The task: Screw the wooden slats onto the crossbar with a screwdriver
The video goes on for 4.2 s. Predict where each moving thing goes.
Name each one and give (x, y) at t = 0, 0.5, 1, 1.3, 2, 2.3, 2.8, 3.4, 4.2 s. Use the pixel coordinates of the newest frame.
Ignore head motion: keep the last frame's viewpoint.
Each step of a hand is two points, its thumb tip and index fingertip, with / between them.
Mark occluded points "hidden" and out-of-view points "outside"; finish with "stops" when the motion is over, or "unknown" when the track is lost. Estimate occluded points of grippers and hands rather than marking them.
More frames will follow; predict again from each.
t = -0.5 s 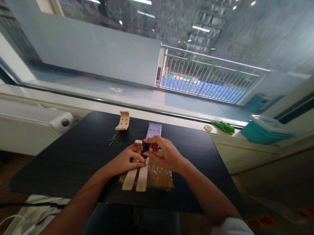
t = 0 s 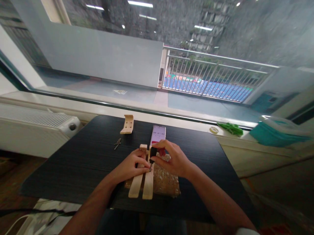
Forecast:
right hand: (152, 158)/(151, 149) (152, 159)/(152, 148) (155, 157)/(146, 151) (156, 158)/(146, 152) (154, 158)/(148, 150) (152, 160)/(150, 151) (150, 161)/(151, 152) (158, 155)/(147, 152) (155, 157)/(149, 150)

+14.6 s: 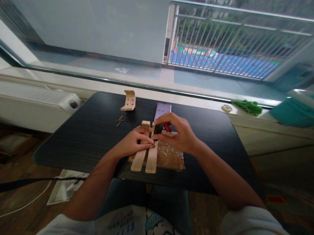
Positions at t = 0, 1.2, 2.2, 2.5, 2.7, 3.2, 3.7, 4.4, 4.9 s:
right hand: (152, 136)/(153, 126) (157, 136)/(152, 127) (154, 136)/(156, 127) (153, 137)/(157, 128) (152, 136)/(154, 127) (159, 135)/(153, 124) (156, 135)/(146, 128) (153, 137)/(148, 125) (152, 136)/(149, 124)

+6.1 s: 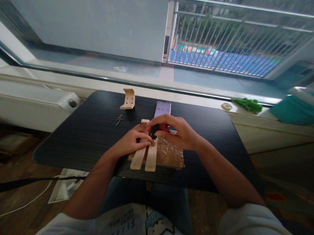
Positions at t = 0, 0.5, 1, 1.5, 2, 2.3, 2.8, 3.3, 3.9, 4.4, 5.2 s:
right hand: (155, 135)/(147, 126) (153, 134)/(148, 124) (152, 136)/(149, 126) (151, 135)/(152, 124) (154, 135)/(150, 129) (154, 136)/(146, 129) (152, 139)/(149, 129) (152, 139)/(154, 125) (150, 138)/(152, 128) stops

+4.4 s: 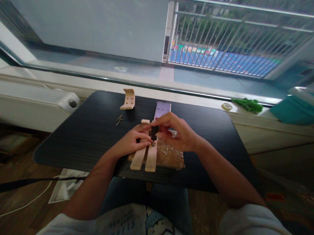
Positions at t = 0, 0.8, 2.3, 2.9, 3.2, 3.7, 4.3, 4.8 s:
right hand: (157, 135)/(151, 128) (154, 139)/(150, 128) (157, 135)/(149, 128) (155, 137)/(148, 130) (154, 136)/(149, 127) (153, 136)/(151, 124) (152, 137)/(152, 125) (151, 138)/(151, 128)

